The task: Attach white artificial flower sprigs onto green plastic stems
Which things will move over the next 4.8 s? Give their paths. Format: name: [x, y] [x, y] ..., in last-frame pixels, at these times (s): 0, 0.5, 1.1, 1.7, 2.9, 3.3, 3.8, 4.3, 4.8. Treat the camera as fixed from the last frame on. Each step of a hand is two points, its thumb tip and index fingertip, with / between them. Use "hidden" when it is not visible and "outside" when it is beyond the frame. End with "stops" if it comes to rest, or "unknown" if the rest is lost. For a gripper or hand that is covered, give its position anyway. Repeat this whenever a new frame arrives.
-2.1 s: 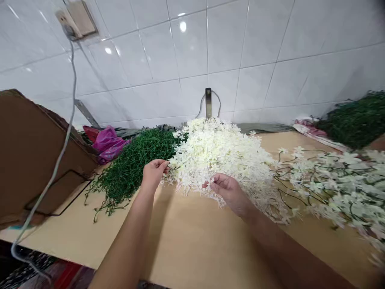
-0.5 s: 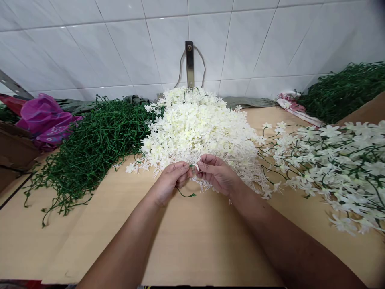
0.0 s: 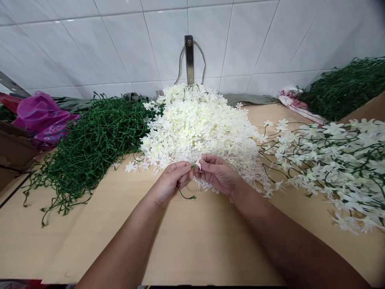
green plastic stem: [181, 193] [180, 193] [177, 194] [177, 195] [176, 197] [178, 198] [178, 202] [177, 198] [176, 196]
white flower sprig: [198, 165] [197, 166] [195, 168] [193, 171] [195, 171] [198, 172] [196, 176] stops
left hand: [192, 165]/[192, 177] [193, 166]/[191, 178] [194, 168]/[189, 181] [192, 170]/[183, 180] [194, 169]/[189, 183] [195, 169]/[190, 185] [197, 174]/[189, 188] [196, 171]/[189, 185] [193, 168]/[186, 182]
right hand: [199, 162]/[203, 165] [198, 167]/[201, 167] [194, 168]/[199, 168] [191, 171]/[198, 172] [194, 175]/[198, 173] [198, 176]/[199, 174] [193, 183]/[199, 177] [192, 176]/[199, 173] [193, 176]/[196, 173]

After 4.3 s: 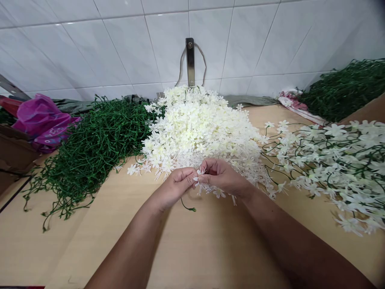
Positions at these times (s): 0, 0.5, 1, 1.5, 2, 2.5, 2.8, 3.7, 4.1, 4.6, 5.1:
green plastic stem: [182, 201] [181, 201] [179, 200] [180, 202] [185, 191] [187, 183] outside [167, 261] outside [167, 230] [174, 220]
white flower sprig: [199, 176] [198, 176] [196, 173] [194, 177] [201, 164] [215, 176] [200, 254] [208, 245] outside [193, 232] [195, 221]
white flower sprig: hidden hidden hidden hidden hidden hidden hidden hidden hidden [208, 178] [216, 172]
left hand: [201, 174]/[193, 188] [197, 171]/[190, 185] [195, 171]/[187, 185] [195, 172]/[185, 186] [196, 167]/[192, 179] [183, 184]/[185, 190] [167, 212]/[187, 220] [149, 282]/[151, 253] [147, 240]/[153, 238] [175, 194]/[177, 188] [187, 165]/[188, 167]
right hand: [197, 179]/[203, 176] [198, 179]/[200, 176] [197, 176]/[201, 175] [194, 178]/[201, 178] [203, 166]/[209, 166] [219, 172]/[225, 173] [212, 252]/[213, 261] [214, 255]/[214, 256] [215, 198]/[207, 190] [203, 176]/[201, 179] [217, 164]/[219, 168]

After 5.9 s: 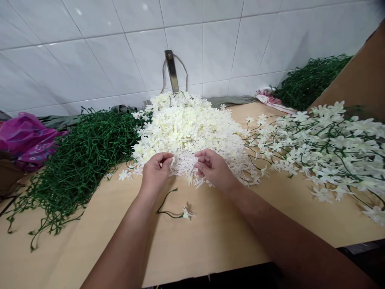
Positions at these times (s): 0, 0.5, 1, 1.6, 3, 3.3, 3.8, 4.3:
green plastic stem: [161, 212] [161, 212] [161, 212] [161, 212] [161, 212] [161, 212] [161, 212] [168, 202]
white flower sprig: [187, 214] [187, 214] [187, 214] [187, 214] [187, 214] [187, 214] [187, 214] [181, 200]
white flower sprig: [196, 164] [190, 166] [202, 158] [192, 164] [191, 169] [192, 166] [190, 171] [188, 174]
white flower blossom: [174, 162] [186, 192] [186, 192] [186, 192] [186, 192] [186, 192] [186, 192] hidden
left hand: [171, 159]/[173, 157] [190, 164]/[188, 163] [177, 159]/[175, 158] [192, 165]/[190, 165] [191, 163]/[189, 167] [192, 168]/[188, 166] [181, 178]/[181, 180] [171, 191]/[172, 193]
right hand: [196, 164]/[196, 158] [194, 164]/[196, 163] [202, 157]/[202, 153] [195, 164]/[194, 162] [192, 170]/[196, 171] [194, 165]/[195, 166] [187, 173]/[192, 173] [184, 178]/[191, 176]

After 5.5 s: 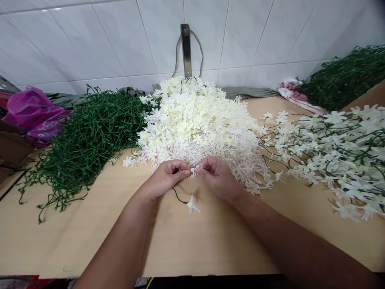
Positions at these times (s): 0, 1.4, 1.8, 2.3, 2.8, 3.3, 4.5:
white flower sprig: [192, 205] [182, 205] [177, 202] [184, 205] [189, 205] [188, 210] [189, 204]
white flower sprig: [194, 171] [195, 168] [197, 167] [196, 172] [196, 175] [200, 165] [200, 166]
left hand: [193, 173]/[190, 175] [196, 173]/[192, 177] [195, 171]/[192, 175] [197, 174]/[191, 178] [196, 176]/[191, 177] [198, 166]/[196, 176] [197, 168]/[190, 178]

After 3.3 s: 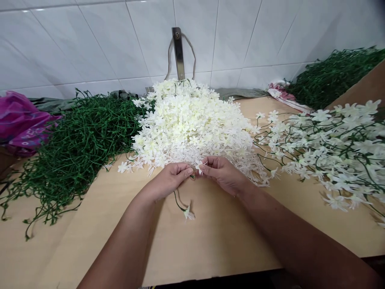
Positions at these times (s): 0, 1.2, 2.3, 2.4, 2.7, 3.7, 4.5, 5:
white flower sprig: [188, 214] [189, 207] [196, 200] [195, 201] [189, 206] [194, 207] [187, 207] [194, 207]
left hand: [196, 168]/[195, 178] [196, 170]/[188, 181] [201, 172]/[192, 180] [201, 172]/[193, 180] [199, 171]/[192, 181] [200, 177]/[195, 183] [198, 169]/[193, 181] [201, 172]/[196, 180]
right hand: [198, 168]/[202, 169] [200, 168]/[205, 170] [194, 176]/[201, 176] [193, 177]/[200, 176] [196, 169]/[203, 171] [192, 177]/[201, 174] [198, 168]/[201, 170] [194, 171]/[201, 172]

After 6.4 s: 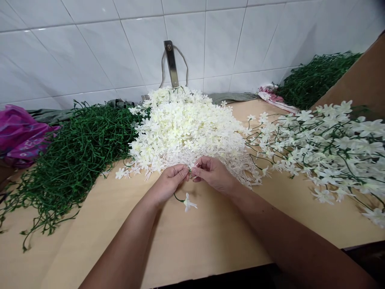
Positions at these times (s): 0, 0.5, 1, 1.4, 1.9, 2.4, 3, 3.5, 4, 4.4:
green plastic stem: [176, 196] [180, 195] [176, 197] [185, 189] [184, 194] [181, 197] [183, 197] [179, 199] [178, 203] [175, 203]
white flower sprig: [189, 203] [193, 202] [188, 205] [199, 195] [198, 203] [194, 207] [196, 205] [193, 209] [191, 214] [188, 216]
left hand: [192, 169]/[187, 181] [193, 167]/[188, 178] [189, 167]/[185, 178] [190, 167]/[193, 173] [194, 169]/[190, 177] [193, 169]/[190, 179] [196, 171]/[191, 180] [193, 171]/[187, 181] [196, 174]/[193, 182] [193, 172]/[188, 181]
right hand: [189, 170]/[196, 172] [191, 169]/[195, 171] [187, 169]/[192, 170] [194, 160]/[195, 165] [194, 171]/[195, 169] [189, 173]/[197, 172] [192, 176]/[198, 175] [193, 176]/[197, 172] [191, 175]/[196, 174] [188, 175]/[195, 173]

